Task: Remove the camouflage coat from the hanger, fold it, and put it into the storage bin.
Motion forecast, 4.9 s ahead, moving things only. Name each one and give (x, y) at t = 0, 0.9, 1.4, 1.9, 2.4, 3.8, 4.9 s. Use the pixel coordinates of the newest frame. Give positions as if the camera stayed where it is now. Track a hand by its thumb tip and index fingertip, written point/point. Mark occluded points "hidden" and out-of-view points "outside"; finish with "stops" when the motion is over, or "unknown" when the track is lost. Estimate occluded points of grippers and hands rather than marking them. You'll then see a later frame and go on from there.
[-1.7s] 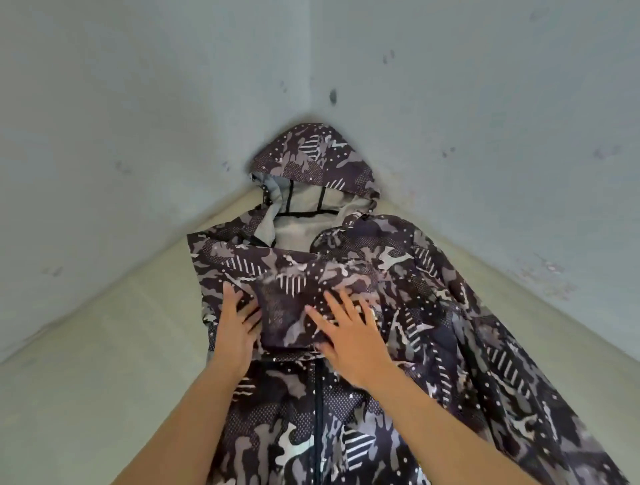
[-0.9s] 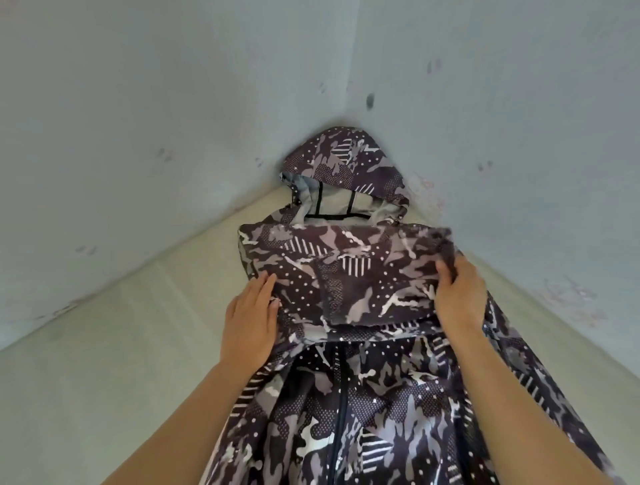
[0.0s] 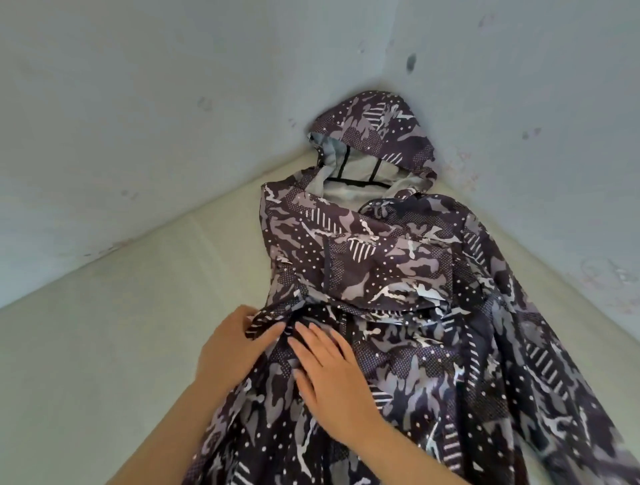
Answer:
camouflage hooded coat: (375, 325) (342, 396) (353, 407) (352, 405) (355, 372) (360, 315) (369, 328)
left hand: (283, 320)/(266, 319) (167, 437)/(164, 427) outside outside/(253, 451) (263, 326)/(266, 304) (353, 252)/(345, 228) (394, 314)/(404, 283)
right hand: (295, 367)/(292, 338) outside/(255, 440) (339, 482)/outside outside (411, 307)/(416, 315) (488, 320)/(515, 314) outside

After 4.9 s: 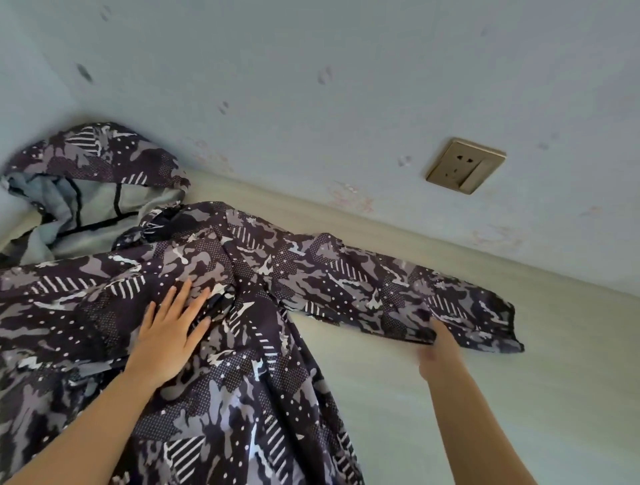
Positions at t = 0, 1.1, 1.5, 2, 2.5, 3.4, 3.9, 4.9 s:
camouflage hooded coat: (180, 350) (130, 380) (125, 370) (129, 355) (157, 313) (162, 313) (149, 365) (126, 374)
left hand: (205, 320)/(202, 286) outside outside (0, 369)/outside (114, 247)/(112, 259) (170, 205)/(162, 203) (184, 334)/(168, 286) outside
right hand: (423, 315)/(415, 327) (7, 387)/(13, 346) (151, 292)/(124, 299) (198, 226)/(166, 207) (171, 197)/(189, 194) (236, 287)/(244, 317) (262, 368)/(269, 322) (60, 367)/(74, 347)

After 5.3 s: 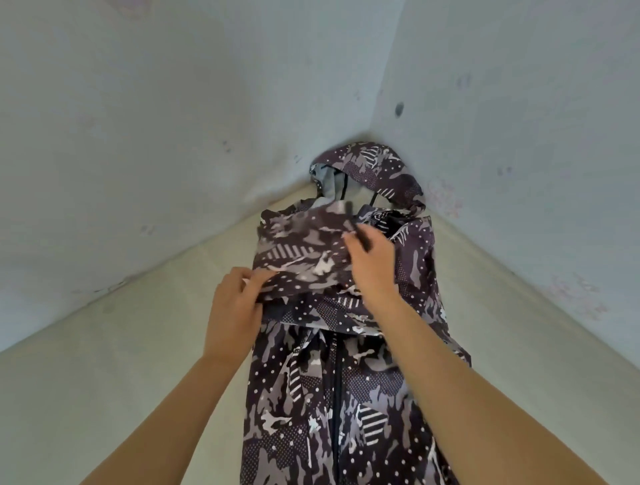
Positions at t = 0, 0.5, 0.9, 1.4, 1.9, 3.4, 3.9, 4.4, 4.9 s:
camouflage hooded coat: (345, 325) (350, 328) (355, 345) (363, 375) (370, 400) (387, 411) (372, 413) (375, 412) (367, 387)
left hand: (251, 302)/(268, 271) (342, 289)/(339, 259) (336, 332)/(326, 297) outside/(404, 460) outside (397, 409)/(408, 390) outside/(273, 467) outside (274, 423)/(265, 438)
right hand: (348, 236)/(344, 229) (357, 288)/(355, 262) (393, 329)/(398, 298) outside/(483, 449) outside outside/(460, 444) outside/(467, 459) outside (461, 431)/(460, 444)

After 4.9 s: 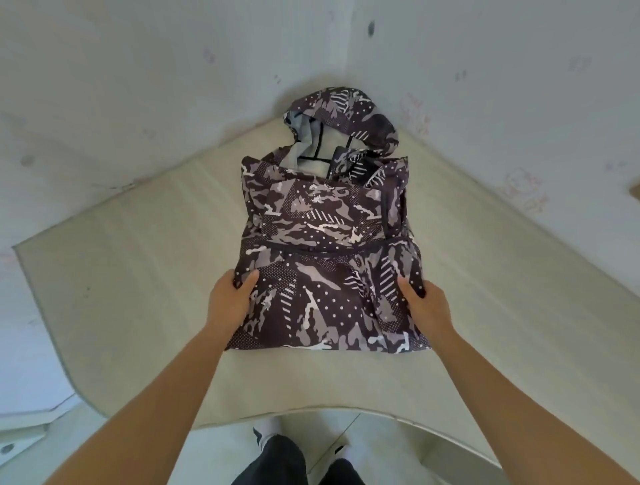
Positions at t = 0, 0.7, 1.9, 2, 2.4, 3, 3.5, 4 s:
camouflage hooded coat: (327, 245) (324, 255) (340, 233) (342, 227) (339, 219) (338, 199) (335, 258) (331, 283)
left hand: (253, 267)/(248, 283) (301, 319)/(297, 282) (313, 146)/(288, 136) (312, 136)/(300, 128) (312, 137)/(293, 119) (299, 140)/(299, 133) (284, 214)/(291, 209) (312, 261)/(315, 230)
right hand: (400, 275)/(403, 291) (368, 311)/(375, 283) (377, 163)/(405, 145) (381, 151)/(391, 134) (382, 127)/(395, 138) (395, 148)/(392, 119) (400, 229)/(386, 222) (353, 257)/(357, 230)

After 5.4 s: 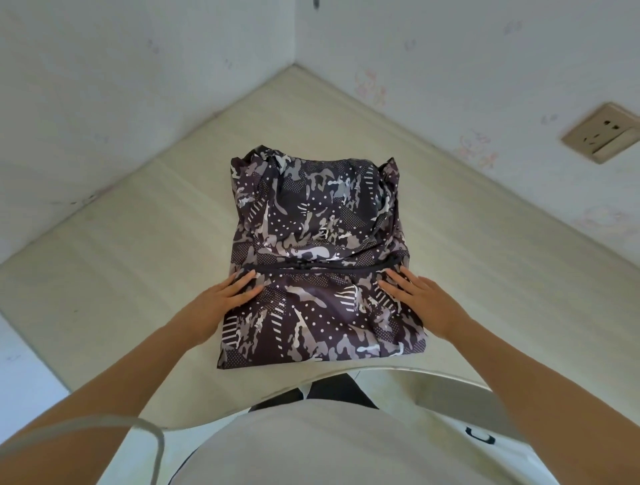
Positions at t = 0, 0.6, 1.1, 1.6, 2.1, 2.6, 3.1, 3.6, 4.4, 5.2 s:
camouflage hooded coat: (320, 262) (319, 246) (321, 226) (323, 217) (320, 225) (326, 244) (404, 405) outside outside outside
left hand: (219, 302)/(262, 277) (229, 297)/(239, 266) (242, 192)/(241, 203) (290, 186)/(284, 166) (284, 198)/(269, 180) (272, 210)/(253, 202) (378, 312)/(366, 296) outside outside outside
right hand: (418, 306)/(381, 277) (409, 265)/(415, 244) (393, 203)/(399, 208) (363, 183)/(366, 164) (354, 195)/(363, 177) (386, 224)/(407, 223) (490, 441)/(476, 460) outside outside outside

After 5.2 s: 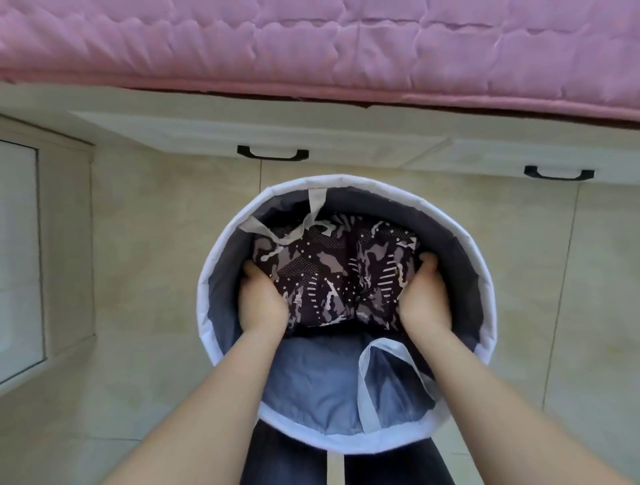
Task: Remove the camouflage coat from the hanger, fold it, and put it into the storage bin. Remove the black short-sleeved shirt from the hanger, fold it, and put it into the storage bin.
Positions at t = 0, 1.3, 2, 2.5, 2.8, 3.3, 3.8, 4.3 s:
camouflage hooded coat: (338, 275) (371, 320) hidden hidden hidden hidden hidden hidden
left hand: (265, 284)/(249, 270) (313, 304)/(315, 265) unknown
right hand: (422, 267)/(421, 262) (470, 335)/(463, 273) unknown

